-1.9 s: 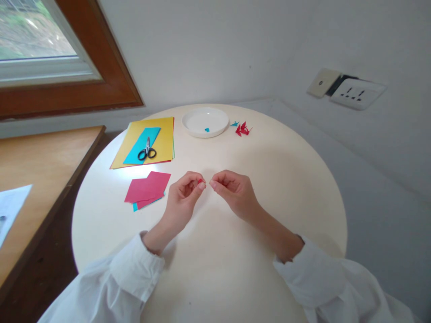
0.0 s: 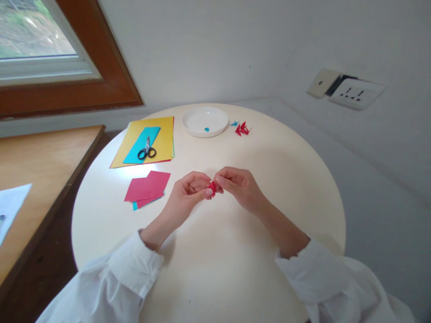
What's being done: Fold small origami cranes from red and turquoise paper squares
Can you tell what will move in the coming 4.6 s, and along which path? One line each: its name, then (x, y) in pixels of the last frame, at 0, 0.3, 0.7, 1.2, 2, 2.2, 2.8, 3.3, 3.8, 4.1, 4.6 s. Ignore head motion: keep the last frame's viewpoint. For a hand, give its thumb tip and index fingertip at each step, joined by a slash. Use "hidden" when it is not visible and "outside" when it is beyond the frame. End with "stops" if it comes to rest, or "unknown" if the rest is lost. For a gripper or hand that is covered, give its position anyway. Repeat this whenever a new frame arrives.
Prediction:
red origami crane: (212, 188) (212, 196) (212, 196) (211, 182) (213, 178) (213, 178) (213, 177) (213, 177) (214, 177) (215, 178) (247, 153)
left hand: (215, 189)/(210, 184) (215, 195)/(210, 191) (216, 198)/(209, 195) (210, 181)/(200, 189) (212, 180)/(210, 185) (211, 182)/(209, 187) (211, 181)/(208, 186) (212, 181)/(209, 187) (212, 181)/(208, 186) (211, 182)/(209, 188) (210, 179)/(210, 183)
right hand: (214, 179)/(217, 189) (212, 186)/(215, 193) (211, 188)/(214, 195) (214, 179)/(214, 183) (218, 171)/(218, 177) (217, 172)/(217, 176) (216, 172)/(217, 178) (216, 171)/(217, 176) (219, 169)/(218, 173) (217, 171)/(217, 176) (253, 148)/(248, 153)

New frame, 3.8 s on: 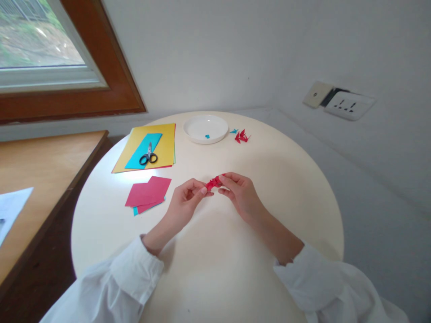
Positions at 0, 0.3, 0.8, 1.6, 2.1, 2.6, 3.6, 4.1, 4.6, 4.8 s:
red origami crane: (213, 183) (214, 184) (246, 160) (252, 143) (247, 142) hidden hidden hidden hidden hidden
turquoise paper strip: (207, 136) (207, 136) (207, 136) (207, 136) (207, 136) (207, 136) (207, 136) (208, 138) (208, 139) (203, 170)
left hand: (211, 187)/(208, 192) (211, 188)/(208, 194) (210, 185)/(209, 190) (208, 181)/(206, 187) (207, 180)/(206, 187) (205, 179)/(206, 186) (204, 178)/(205, 186) (204, 178)/(206, 186) (198, 173)/(200, 179) (196, 171)/(200, 175)
right hand: (218, 176)/(217, 180) (216, 178)/(217, 182) (251, 155)/(246, 160) (263, 139)/(257, 143) (238, 144)/(248, 129) (238, 140)/(237, 136) (238, 131)/(235, 127) (202, 133)/(204, 130) (205, 141)/(205, 135) (202, 173)/(201, 166)

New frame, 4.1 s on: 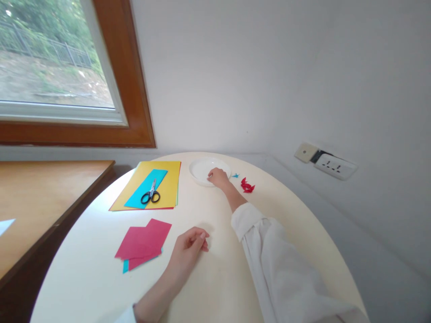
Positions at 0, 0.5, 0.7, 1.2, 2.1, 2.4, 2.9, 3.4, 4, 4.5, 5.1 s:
turquoise paper strip: (212, 181) (212, 183) (206, 219) (204, 235) (205, 237) (205, 239) (206, 233) (205, 232) (205, 228) (202, 227) (202, 226)
left hand: (209, 231)/(209, 240) (203, 224)/(203, 229) (200, 221)/(204, 225) (206, 233)/(199, 235) (206, 236)/(196, 233) (207, 237)/(196, 234) (204, 233)/(195, 229) (203, 230)/(197, 227) (202, 231)/(197, 228) stops
right hand: (205, 174)/(207, 171) (210, 185)/(210, 179) (205, 223)/(205, 214) (202, 238)/(204, 232) (203, 240)/(203, 232) (205, 238)/(208, 239) (210, 232)/(213, 231) (210, 229)/(213, 230) (215, 219)/(216, 222) (238, 186)/(247, 174) (242, 183)/(242, 181)

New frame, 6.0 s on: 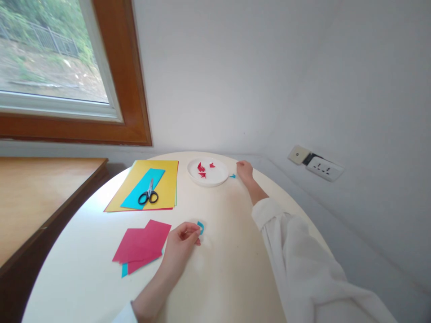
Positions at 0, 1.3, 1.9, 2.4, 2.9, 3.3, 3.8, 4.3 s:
turquoise paper strip: (201, 227) (200, 229) (206, 230) (210, 238) (213, 251) (216, 244) (260, 219) (264, 220)
white plate: (208, 171) (208, 172) (240, 179) (249, 185) stops
left hand: (202, 230)/(200, 232) (203, 230)/(200, 232) (206, 233)/(204, 233) (209, 235)/(202, 233) (218, 249)/(211, 245) (213, 241)/(208, 239) (210, 240)/(203, 237) (208, 238)/(202, 235)

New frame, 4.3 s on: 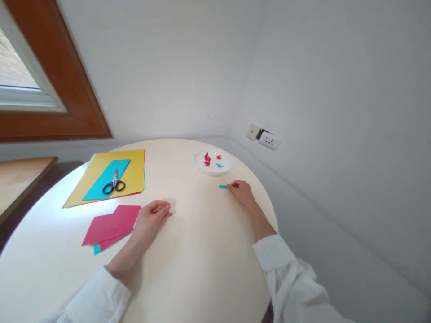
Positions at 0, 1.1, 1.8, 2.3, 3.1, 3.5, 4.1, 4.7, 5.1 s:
turquoise paper strip: (224, 187) (180, 216) (181, 200) (212, 185) (232, 187) stops
stack of red and pale blue paper squares: (112, 226) (112, 226) (112, 226) (112, 226) (112, 226) (112, 226) (112, 226) (113, 228) (99, 227)
left hand: (173, 205)/(169, 206) (183, 217)/(186, 214) (173, 208)/(175, 205) (171, 207)/(174, 206) (181, 239)/(182, 214) (179, 246)/(179, 219) (115, 233)/(104, 211) (117, 240)/(115, 228) (101, 231)/(113, 226)
right hand: (228, 185)/(229, 189) (185, 210)/(187, 212) (181, 201)/(179, 200) (212, 182)/(214, 186) (203, 218)/(198, 200) (194, 228)/(187, 210) (176, 220)/(170, 211) (138, 217)/(129, 206) (131, 222)/(125, 218)

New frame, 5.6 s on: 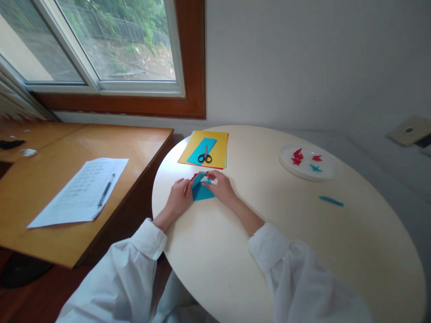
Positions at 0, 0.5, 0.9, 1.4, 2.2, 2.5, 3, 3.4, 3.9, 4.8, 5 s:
turquoise paper square: (203, 193) (203, 193) (203, 193) (203, 193) (214, 224) (214, 224) (224, 223) (266, 201) (263, 207) stops
turquoise paper square: (198, 179) (200, 180) (206, 176) (241, 200) (247, 201) stops
left hand: (192, 182)/(192, 192) (189, 181)/(188, 190) (184, 176)/(185, 185) (185, 176)/(185, 186) (183, 176)/(187, 178) (180, 177)/(181, 172) (200, 197)/(204, 189) (240, 215)/(243, 198) (247, 209)/(248, 193) (248, 206)/(254, 209) (255, 211)/(257, 212)
right hand: (202, 183)/(204, 177) (201, 181)/(206, 179) (208, 173)/(210, 172) (241, 192)/(239, 182) (208, 233)/(203, 214) (210, 234)/(206, 212) (221, 224)/(211, 213) (274, 187)/(258, 188) (283, 189)/(266, 185) (275, 213)/(266, 209) (271, 212)/(266, 215)

